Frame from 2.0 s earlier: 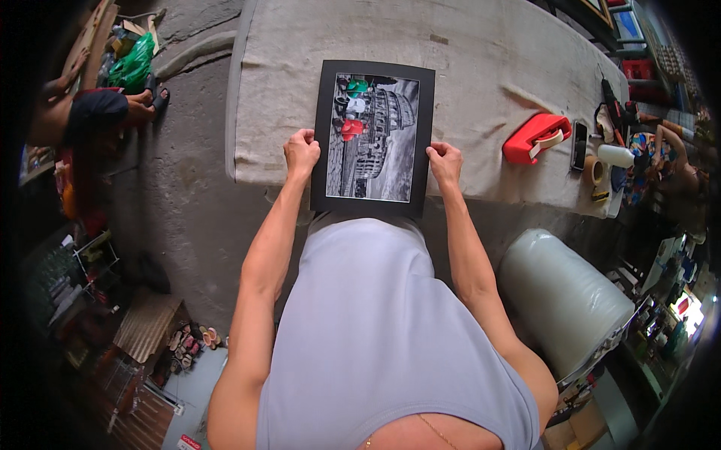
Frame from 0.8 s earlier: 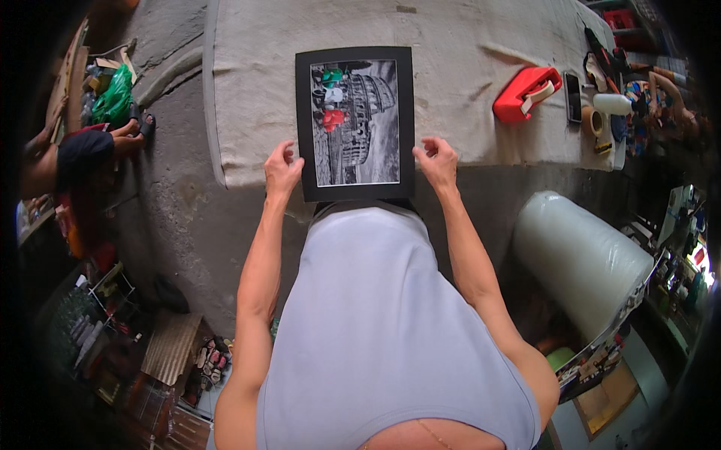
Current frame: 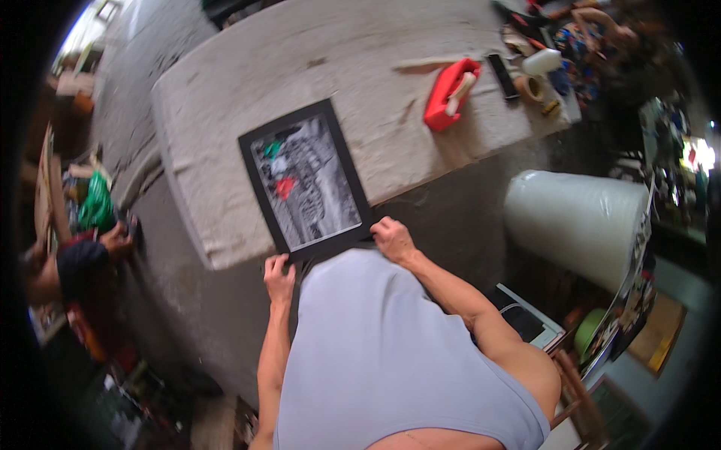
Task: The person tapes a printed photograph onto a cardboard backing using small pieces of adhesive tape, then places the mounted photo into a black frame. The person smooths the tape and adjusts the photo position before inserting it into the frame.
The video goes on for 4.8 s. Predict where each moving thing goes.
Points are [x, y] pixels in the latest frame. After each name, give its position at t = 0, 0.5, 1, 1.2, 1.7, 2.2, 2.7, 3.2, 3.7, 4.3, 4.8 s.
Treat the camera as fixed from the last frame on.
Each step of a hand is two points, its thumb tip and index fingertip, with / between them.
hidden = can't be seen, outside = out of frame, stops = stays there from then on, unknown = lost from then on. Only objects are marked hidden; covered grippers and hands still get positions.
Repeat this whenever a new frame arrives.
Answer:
left hand: [291, 267]/[287, 256] [287, 266]/[284, 257] [285, 265]/[282, 255] [284, 265]/[282, 256] [284, 265]/[281, 255] [285, 266]/[282, 256] [290, 265]/[287, 256] [295, 267]/[291, 259] [278, 235]/[270, 232] [264, 203]/[259, 200] [266, 202]/[259, 199]
right hand: [376, 236]/[374, 231] [371, 233]/[369, 231] [371, 230]/[369, 229] [371, 230]/[369, 229] [371, 230]/[369, 229] [371, 230]/[369, 229] [376, 231]/[374, 230] [376, 233]/[378, 228] [372, 184]/[375, 181] [357, 159]/[361, 158] [358, 159]/[361, 158]

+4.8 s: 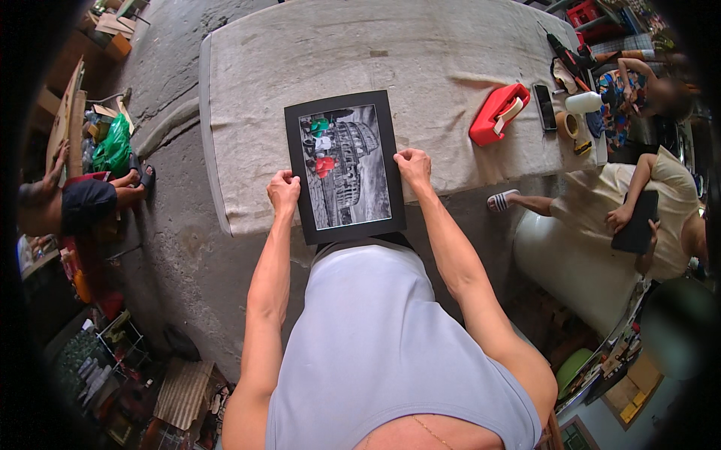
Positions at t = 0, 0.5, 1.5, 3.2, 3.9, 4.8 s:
left hand: [296, 177]/[289, 172] [295, 177]/[289, 173] [359, 143]/[367, 114] [298, 180]/[295, 176] [299, 184]/[297, 179] [326, 208]/[313, 194]

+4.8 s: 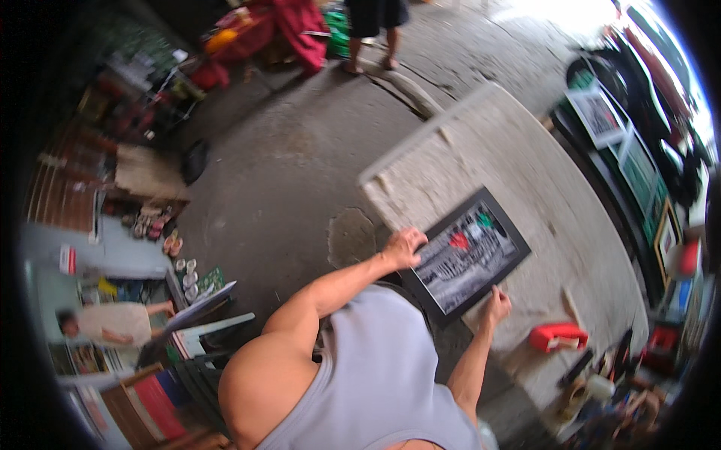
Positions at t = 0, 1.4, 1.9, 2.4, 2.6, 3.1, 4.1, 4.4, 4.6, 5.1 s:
left hand: [420, 258]/[425, 241] [411, 295]/[419, 296] [411, 295]/[418, 295] [410, 288]/[413, 280] [392, 249]/[392, 239] [386, 243]/[387, 238] [391, 240]/[393, 235] [398, 245]/[402, 235] [412, 236]/[419, 228] [492, 209]/[497, 207]
right hand: [496, 287]/[496, 291] [505, 222]/[500, 218] [502, 223]/[501, 220] [460, 312]/[462, 313] [448, 318]/[451, 320] [440, 310]/[444, 310] [446, 308]/[452, 308] [450, 312]/[456, 313] [448, 311]/[455, 313] [410, 298]/[409, 304]

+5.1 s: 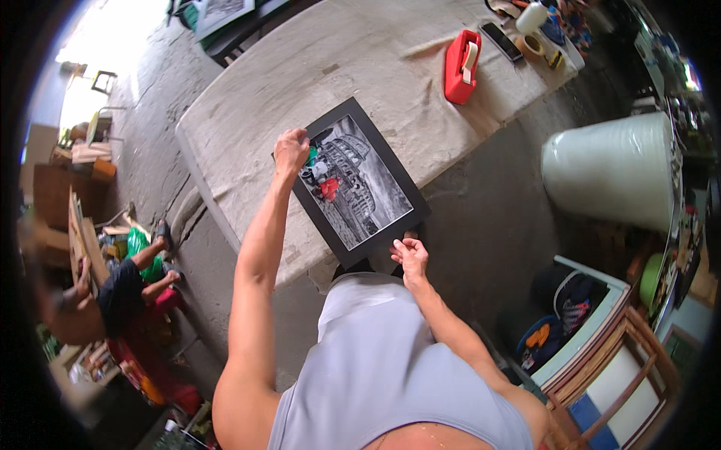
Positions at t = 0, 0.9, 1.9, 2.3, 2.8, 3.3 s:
left hand: [305, 139]/[304, 132] [313, 126]/[317, 120] [311, 129]/[314, 124] [313, 129]/[315, 123] [311, 132]/[309, 121] [324, 217]/[312, 212]

